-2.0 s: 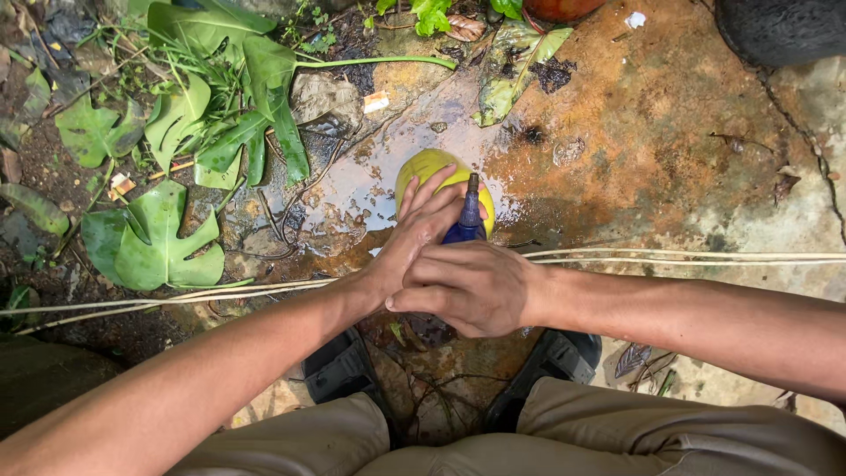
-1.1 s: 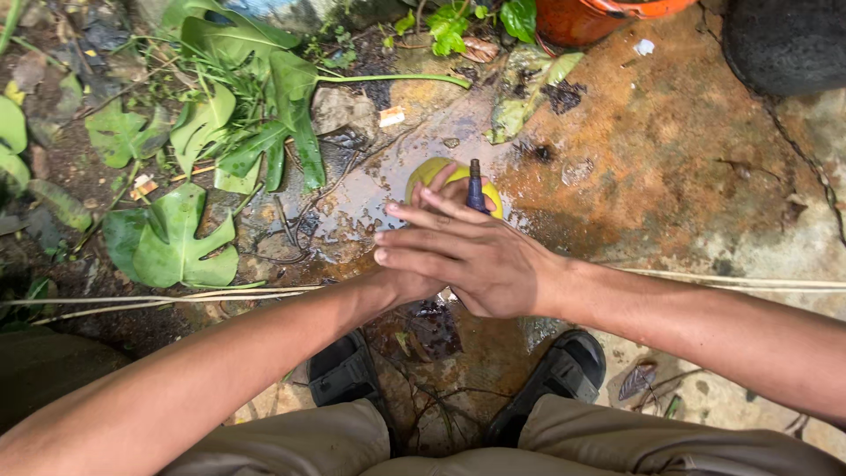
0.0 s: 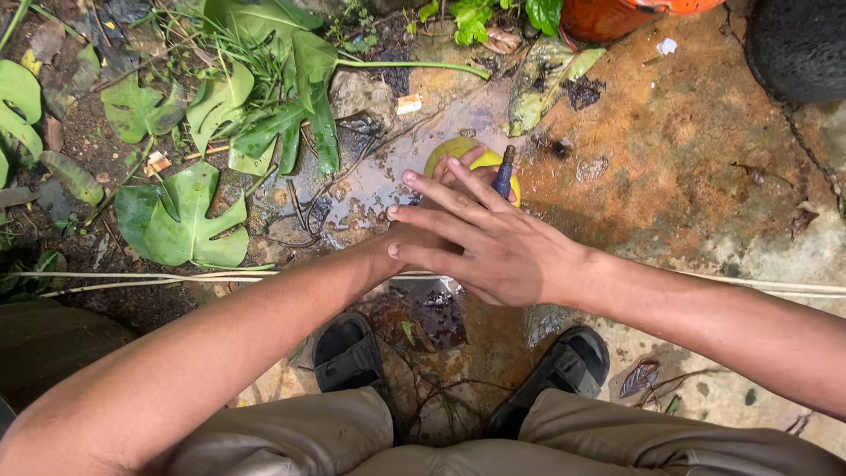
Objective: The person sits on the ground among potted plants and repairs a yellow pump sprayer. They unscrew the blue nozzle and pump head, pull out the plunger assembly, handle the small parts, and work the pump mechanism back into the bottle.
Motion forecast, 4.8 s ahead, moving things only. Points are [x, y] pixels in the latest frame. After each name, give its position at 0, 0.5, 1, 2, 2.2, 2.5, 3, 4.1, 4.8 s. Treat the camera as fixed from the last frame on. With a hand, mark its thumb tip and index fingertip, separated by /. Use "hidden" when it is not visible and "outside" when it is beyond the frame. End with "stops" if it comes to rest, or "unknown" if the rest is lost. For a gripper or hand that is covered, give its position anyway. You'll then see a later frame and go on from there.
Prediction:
yellow pump sprayer with blue head: [481, 196] [490, 206] [491, 204] [487, 207] [490, 197] [489, 193] [497, 193] [475, 224] [480, 226]
left hand: [496, 239]/[510, 186] [490, 248]/[513, 173] [492, 247]/[509, 167] [478, 233]/[500, 161] [483, 230]/[505, 155] [493, 222]/[509, 156] [491, 207]/[501, 148] [476, 256]/[503, 165] [458, 257]/[497, 149]
right hand: [449, 273]/[403, 260] [612, 475]/[614, 450] [511, 276]/[532, 286] [481, 280]/[509, 289] [499, 248]/[518, 260] [493, 241]/[510, 204] [432, 388]/[419, 288] [512, 201]/[505, 196] [529, 202]/[531, 197]

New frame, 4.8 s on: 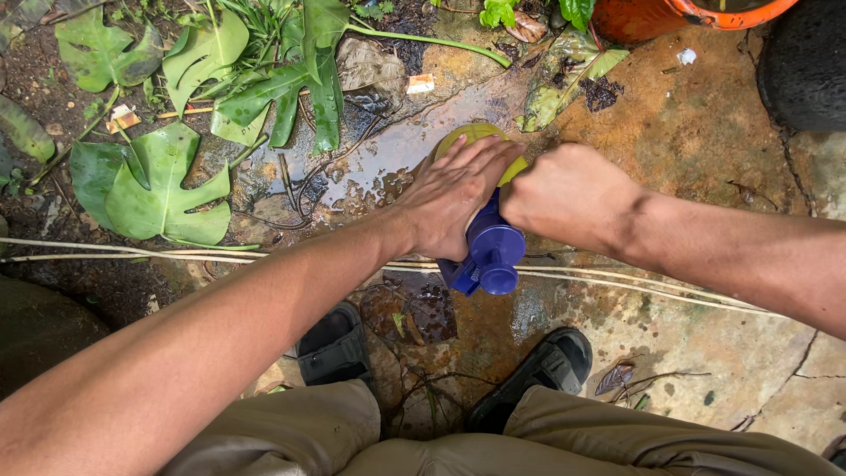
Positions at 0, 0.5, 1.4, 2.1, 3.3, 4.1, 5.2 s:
yellow pump sprayer with blue head: [489, 225] [514, 187] [522, 149] [514, 157] [526, 147] [521, 149] [516, 154]
left hand: [462, 255]/[516, 146] [497, 218]/[530, 119] [527, 183]/[538, 118] [532, 174]/[534, 133] [536, 186]/[531, 131] [533, 185]/[539, 126] [524, 174]/[522, 140]
right hand: [543, 205]/[545, 200] [550, 155]/[538, 146] [557, 148]/[579, 131] [528, 128]/[552, 130] [533, 222]/[551, 230] [521, 223]/[530, 231] [537, 118]/[577, 134]

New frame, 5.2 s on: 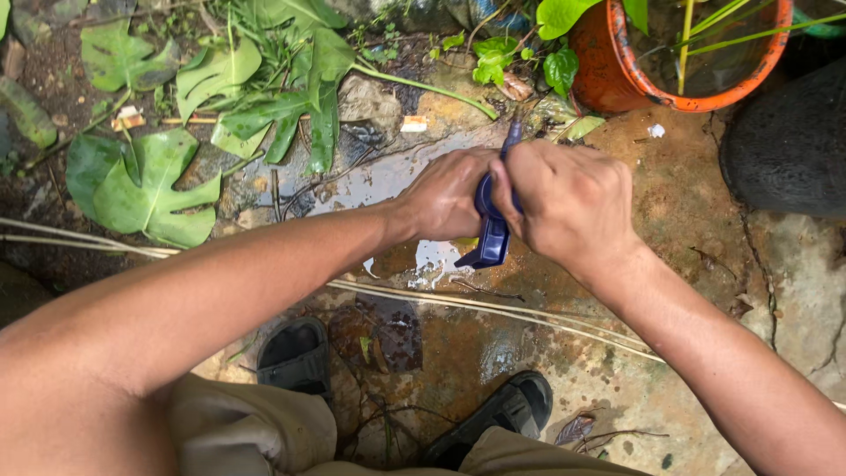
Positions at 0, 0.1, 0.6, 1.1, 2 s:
yellow pump sprayer with blue head: [489, 196] [489, 197] [499, 227] [496, 202] [501, 210]
left hand: [498, 216]/[499, 185] [495, 217]/[499, 184] [500, 244]/[505, 206] [500, 223]/[501, 187] [497, 242]/[509, 193]
right hand: [505, 166]/[539, 185] [506, 168]/[541, 185] [580, 238]/[638, 207] [440, 130]/outside [543, 121]/[539, 143]

